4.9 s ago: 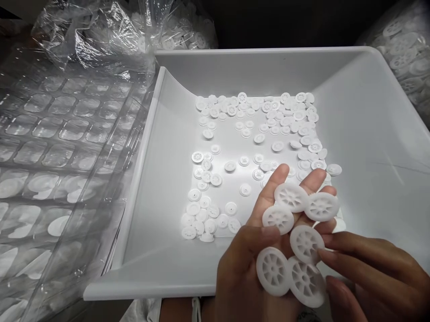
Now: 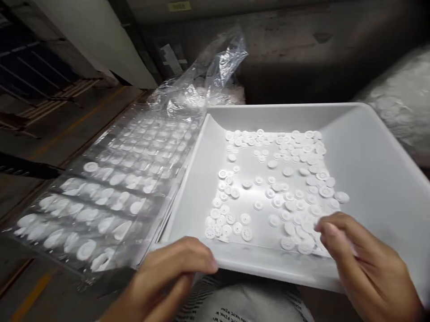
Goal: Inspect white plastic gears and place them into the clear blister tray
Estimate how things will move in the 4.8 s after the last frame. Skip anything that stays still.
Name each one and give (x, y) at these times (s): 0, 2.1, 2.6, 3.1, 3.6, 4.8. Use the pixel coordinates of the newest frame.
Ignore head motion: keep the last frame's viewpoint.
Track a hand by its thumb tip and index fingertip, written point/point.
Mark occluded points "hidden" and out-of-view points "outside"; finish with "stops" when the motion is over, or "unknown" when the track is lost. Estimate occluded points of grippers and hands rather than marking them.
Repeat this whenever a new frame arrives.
bunch of four white plastic gears: hidden (303, 246) (286, 227) (299, 227) (307, 224) (302, 224)

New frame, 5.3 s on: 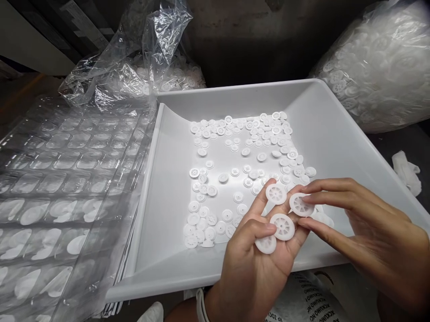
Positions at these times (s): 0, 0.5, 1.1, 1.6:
left hand: (277, 221)/(272, 183) (272, 221)/(270, 185) (270, 217)/(269, 182) (267, 215)/(267, 182)
right hand: (303, 225)/(303, 205) (302, 233)/(310, 206) (331, 258)/(311, 247) (324, 261)/(308, 253)

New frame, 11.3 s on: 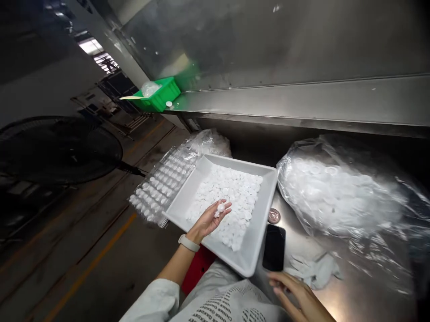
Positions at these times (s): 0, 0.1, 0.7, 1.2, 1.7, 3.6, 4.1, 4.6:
bunch of four white plastic gears: (220, 209) (220, 200) (198, 226) (200, 220) stops
left hand: (215, 197)/(221, 197) (220, 191)/(225, 191) (196, 222)/(208, 214) (197, 215)/(209, 209) (197, 215)/(209, 209) (196, 217)/(211, 211) (194, 221)/(209, 212) (196, 215)/(209, 211)

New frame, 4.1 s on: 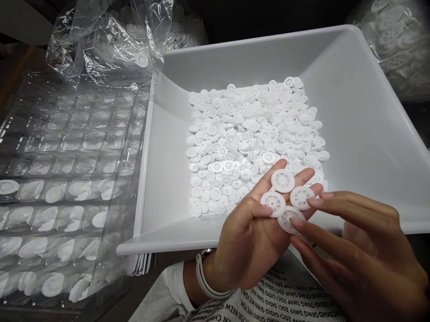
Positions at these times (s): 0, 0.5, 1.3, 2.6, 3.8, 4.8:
bunch of four white plastic gears: (288, 200) (284, 199) (286, 202) (285, 194) (280, 191) (316, 192)
left hand: (280, 208)/(287, 164) (267, 192)/(283, 164) (279, 209)/(287, 165) (279, 199)/(282, 160) (274, 197)/(274, 159) (376, 256)/(353, 171)
right hand: (297, 236)/(290, 223) (289, 227)/(282, 212) (293, 224)/(289, 213) (299, 230)/(292, 219) (318, 234)/(314, 235) (391, 239)/(359, 165)

